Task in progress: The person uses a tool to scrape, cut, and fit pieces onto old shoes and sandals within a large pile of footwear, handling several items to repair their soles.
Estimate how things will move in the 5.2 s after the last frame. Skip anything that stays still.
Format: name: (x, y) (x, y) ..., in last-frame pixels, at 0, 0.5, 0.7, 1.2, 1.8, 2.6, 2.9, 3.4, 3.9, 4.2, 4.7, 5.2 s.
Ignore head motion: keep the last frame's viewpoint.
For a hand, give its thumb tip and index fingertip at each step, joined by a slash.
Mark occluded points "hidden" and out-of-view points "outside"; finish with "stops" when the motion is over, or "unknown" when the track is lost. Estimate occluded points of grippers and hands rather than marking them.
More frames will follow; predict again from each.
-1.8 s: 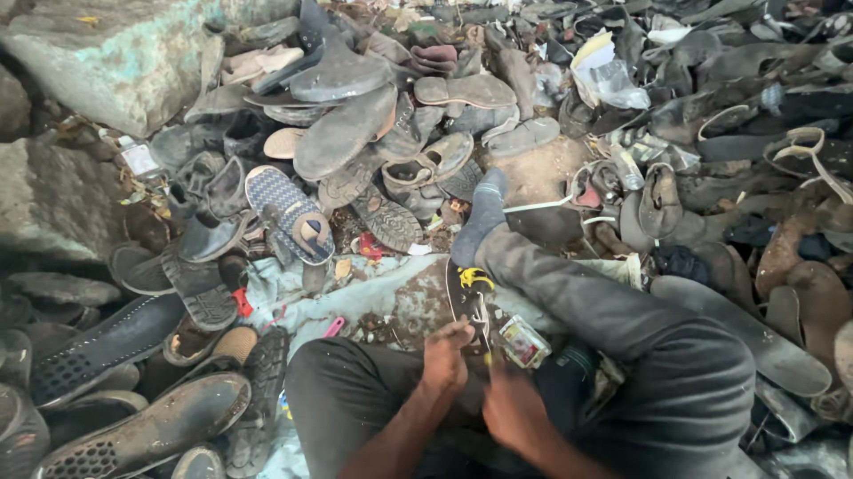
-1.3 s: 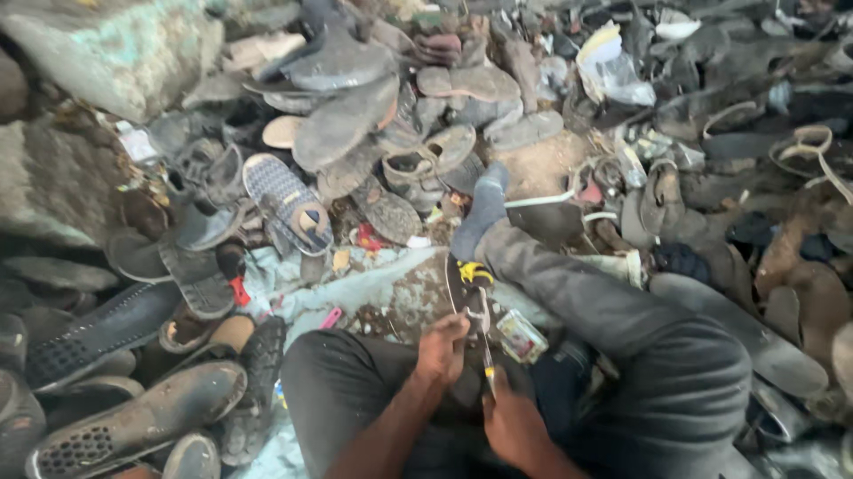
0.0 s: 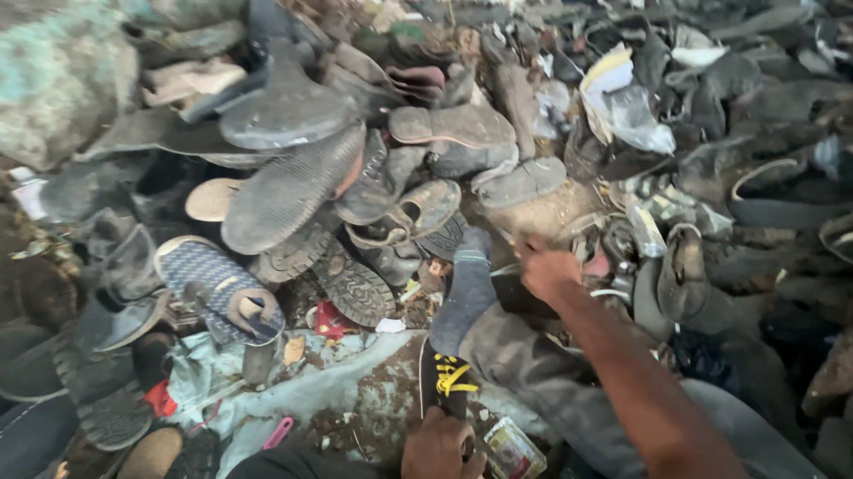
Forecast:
knife with yellow-banded handle: (514, 242) (503, 255) (527, 238) (549, 237) (543, 239) (532, 258) (520, 257) (507, 457) (505, 470) (488, 458) (483, 466) outside
black shoe with yellow laces: (448, 390) (450, 388) (450, 387) (449, 388) (452, 387) (450, 383) (450, 385) (451, 394) (461, 411) (463, 410) (462, 404) (462, 403)
left hand: (477, 455)/(464, 443) (480, 451)/(467, 437) (480, 452)/(465, 440) (483, 453)/(468, 439) (480, 451)/(462, 446) (490, 461)/(464, 442) outside/(460, 452) (467, 432)/(464, 422) (487, 432)/(486, 429) (489, 434)/(491, 433) (488, 427)/(489, 425) (487, 423)/(485, 426)
right hand: (542, 269)/(532, 243) (536, 277)/(529, 257) (536, 259)/(536, 242) (559, 264)/(562, 241) (561, 259)/(576, 259) (547, 275)/(550, 253) (541, 287)/(541, 259) outside/(509, 451) outside/(503, 455) outside/(483, 466) outside/(490, 463) outside/(485, 466)

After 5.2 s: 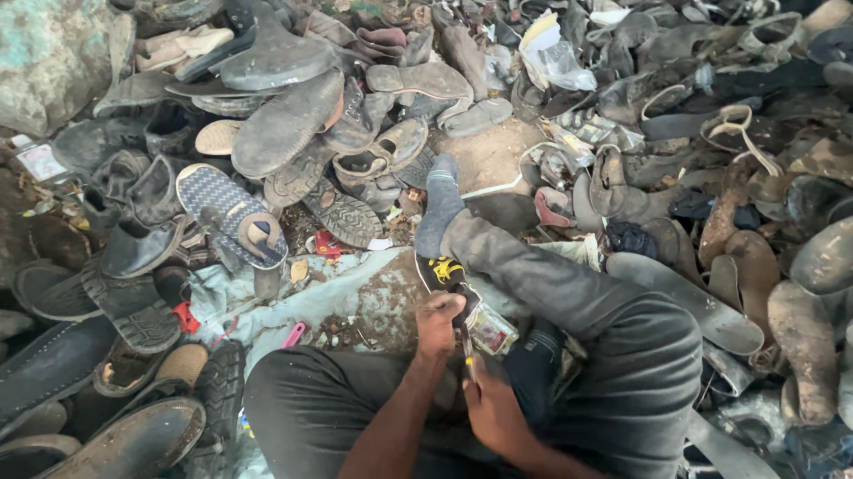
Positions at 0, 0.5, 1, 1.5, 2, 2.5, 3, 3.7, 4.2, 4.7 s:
knife with yellow-banded handle: (468, 354) (466, 347) (457, 334) (468, 355) (484, 342) (477, 318) (458, 306) (454, 320) (439, 318) (430, 329)
black shoe with yellow laces: (446, 282) (447, 282) (447, 282) (448, 281) (448, 287) (403, 289) (393, 291) (391, 284) stops
left hand: (467, 294)/(466, 297) (462, 292)/(464, 293) (462, 289)/(463, 287) (470, 320)/(474, 309) (468, 336)/(471, 322) (461, 299)/(457, 292) (448, 283)/(443, 279) (433, 279)/(429, 279) (419, 277)/(412, 292) (399, 273)/(402, 273)
right hand: (464, 367)/(470, 343) (462, 366)/(466, 347) (460, 360)/(466, 344) (465, 363)/(467, 341) (491, 365)/(493, 337) (482, 332)/(474, 316) (463, 318)/(458, 302) (459, 340)/(461, 314) (443, 343)/(448, 333) (438, 349)/(438, 323)

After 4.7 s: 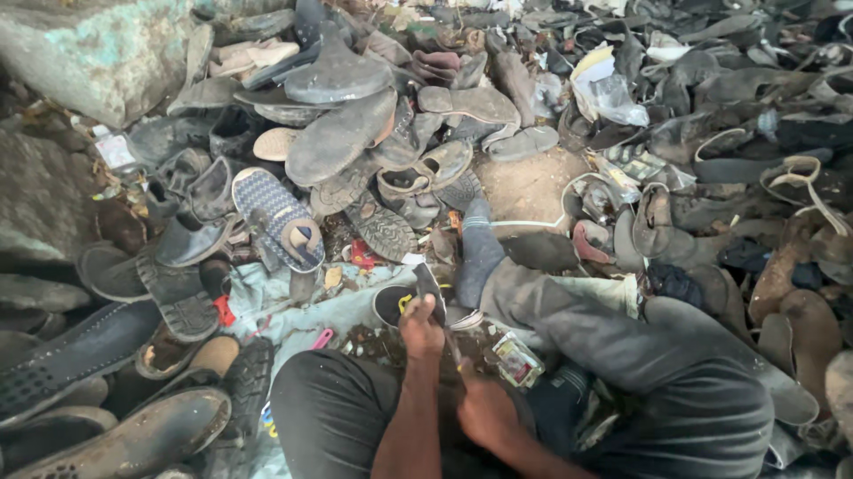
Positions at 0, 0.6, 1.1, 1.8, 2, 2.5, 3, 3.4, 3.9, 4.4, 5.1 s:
knife with yellow-banded handle: (454, 351) (464, 367) (482, 356) (466, 333) (469, 349) (453, 350) (450, 389) (476, 384) (484, 342) (483, 348) (477, 346)
black shoe with yellow laces: (417, 301) (424, 299) (426, 326) (429, 307) (432, 305) (429, 307) (426, 309) (425, 310) (435, 298) (442, 298) (447, 295)
left hand: (430, 292)/(433, 292) (457, 324)/(460, 310) (460, 310)/(456, 305) (457, 306)/(449, 313) (457, 302)/(448, 311) (450, 298)/(445, 303) (450, 319)/(417, 294) (444, 333)/(429, 337) (459, 306)/(454, 312) (463, 310)/(456, 323) (462, 312)/(462, 328)
right hand: (460, 373)/(463, 346) (467, 390)/(464, 360) (477, 374)/(483, 344) (459, 342)/(460, 325) (463, 358)/(460, 337) (455, 379)/(456, 360) (456, 413)/(450, 387) (479, 405)/(479, 377) (485, 353)/(485, 332) (483, 364)/(483, 341) (480, 377)/(484, 348)

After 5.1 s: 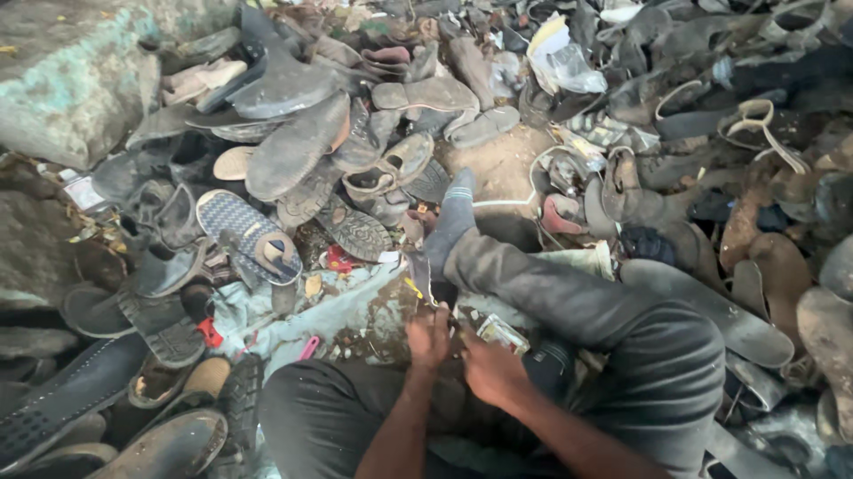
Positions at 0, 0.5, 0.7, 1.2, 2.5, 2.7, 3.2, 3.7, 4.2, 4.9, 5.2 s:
knife with yellow-banded handle: (462, 333) (468, 347) (464, 334) (470, 342) (455, 347) (471, 365) (471, 366) (495, 362) (503, 350) (472, 331) (467, 347)
black shoe with yellow laces: (426, 287) (429, 289) (429, 291) (437, 295) (422, 292) (406, 292) (399, 299) (417, 319) (413, 311) (407, 313) (402, 314)
white shoe sole: hidden hidden hidden hidden (455, 311) (448, 312) (444, 310) (460, 297) (432, 271) (427, 268) (424, 268)
left hand: (443, 301)/(445, 317) (445, 302)/(448, 328) (447, 306)/(451, 325) (450, 308)/(449, 331) (421, 295)/(416, 304) (420, 306)/(404, 296) (428, 343)/(430, 333) (473, 342)/(472, 330) (470, 316)/(471, 303) (461, 313)/(453, 312) (453, 298)/(445, 298)
right hand: (469, 362)/(471, 334) (471, 370)/(474, 338) (463, 371)/(464, 352) (472, 370)/(475, 354) (458, 382)/(465, 366) (471, 402)/(476, 379) (474, 391)/(475, 373) (487, 371)/(489, 374) (500, 366)/(503, 346) (468, 355)/(472, 344) (459, 357)/(462, 335)

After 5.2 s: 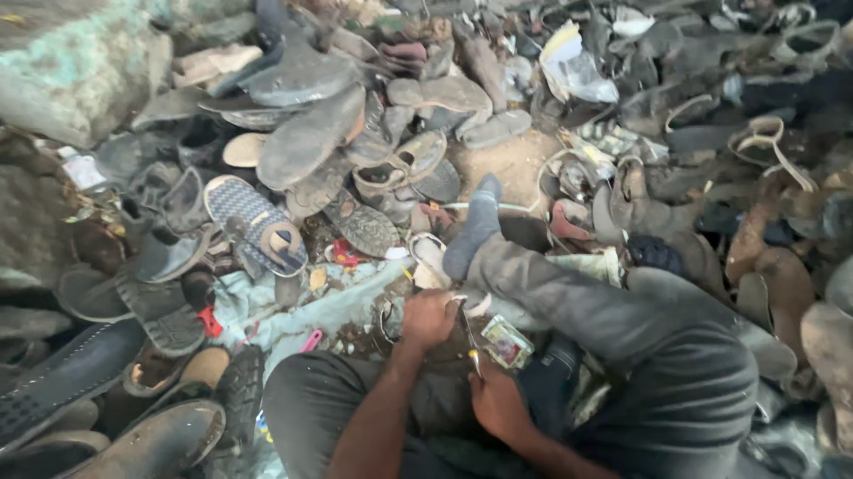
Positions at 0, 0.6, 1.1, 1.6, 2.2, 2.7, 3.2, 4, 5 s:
knife with yellow-banded handle: (472, 347) (454, 322) (451, 327) (461, 338) (486, 343) (458, 285) (454, 294) (460, 325) (468, 352)
black shoe with yellow laces: (408, 311) (423, 304) (423, 309) (421, 316) (411, 309) (401, 312) (397, 304) (397, 311) (416, 379)
white shoe sole: (432, 266) (437, 264) (436, 266) (436, 267) (453, 277) (452, 295) (449, 295) (457, 295) (459, 295)
left hand: (460, 298)/(452, 298) (446, 292)/(437, 299) (447, 303)/(437, 306) (440, 311)/(438, 307) (442, 283)/(434, 273) (429, 270)/(421, 262) (430, 275)/(421, 262) (421, 285)/(409, 280) (395, 352)/(390, 349)
right hand: (464, 357)/(467, 336) (452, 343)/(458, 327) (443, 340)/(451, 326) (452, 347)/(456, 332) (497, 385)/(503, 355) (467, 304)/(464, 280) (453, 304)/(451, 287) (465, 339)/(459, 325) (486, 370)/(477, 354)

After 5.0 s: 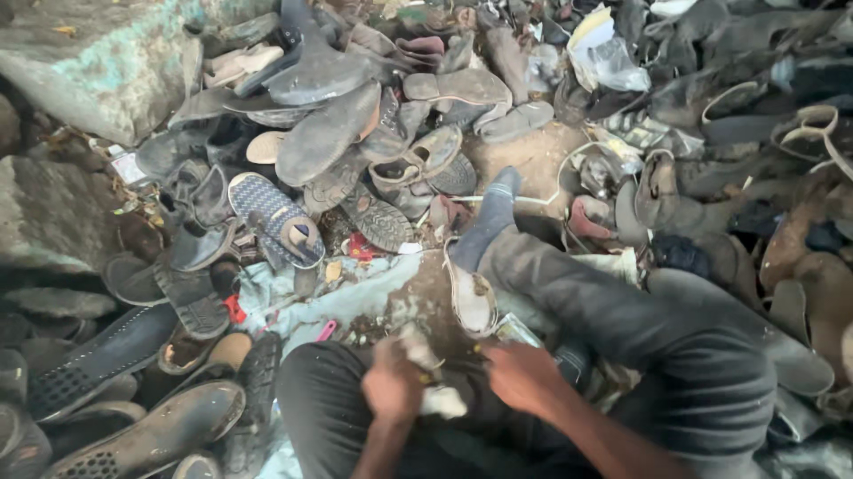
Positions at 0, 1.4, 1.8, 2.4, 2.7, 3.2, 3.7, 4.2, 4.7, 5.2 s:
knife with yellow-banded handle: (477, 349) (505, 307) (508, 307) (497, 322) (491, 314) (514, 309) (488, 339) (437, 305) (435, 302) (444, 310)
white shoe sole: (471, 291) (468, 289) (307, 309) hidden hidden hidden hidden hidden hidden hidden
blue patterned sandal: (276, 220) (276, 220) (276, 220) (276, 218) (290, 218) (412, 280) (427, 285) stops
left hand: (403, 345)/(400, 342) (470, 301)/(463, 308) (296, 387)/(294, 361) (330, 221)/(295, 221) (333, 232)/(321, 234) (422, 313)/(418, 304) (431, 300)/(442, 288) (434, 309)/(431, 306) (432, 308)/(427, 306) (413, 297)/(415, 290)
right hand: (495, 367)/(487, 350) (508, 323)/(512, 305) (509, 327)/(510, 309) (493, 335)/(495, 313) (491, 329)/(492, 309) (513, 329)/(517, 306) (489, 362)/(494, 331) (448, 331)/(441, 296) (457, 342)/(453, 323) (448, 329)/(446, 305)

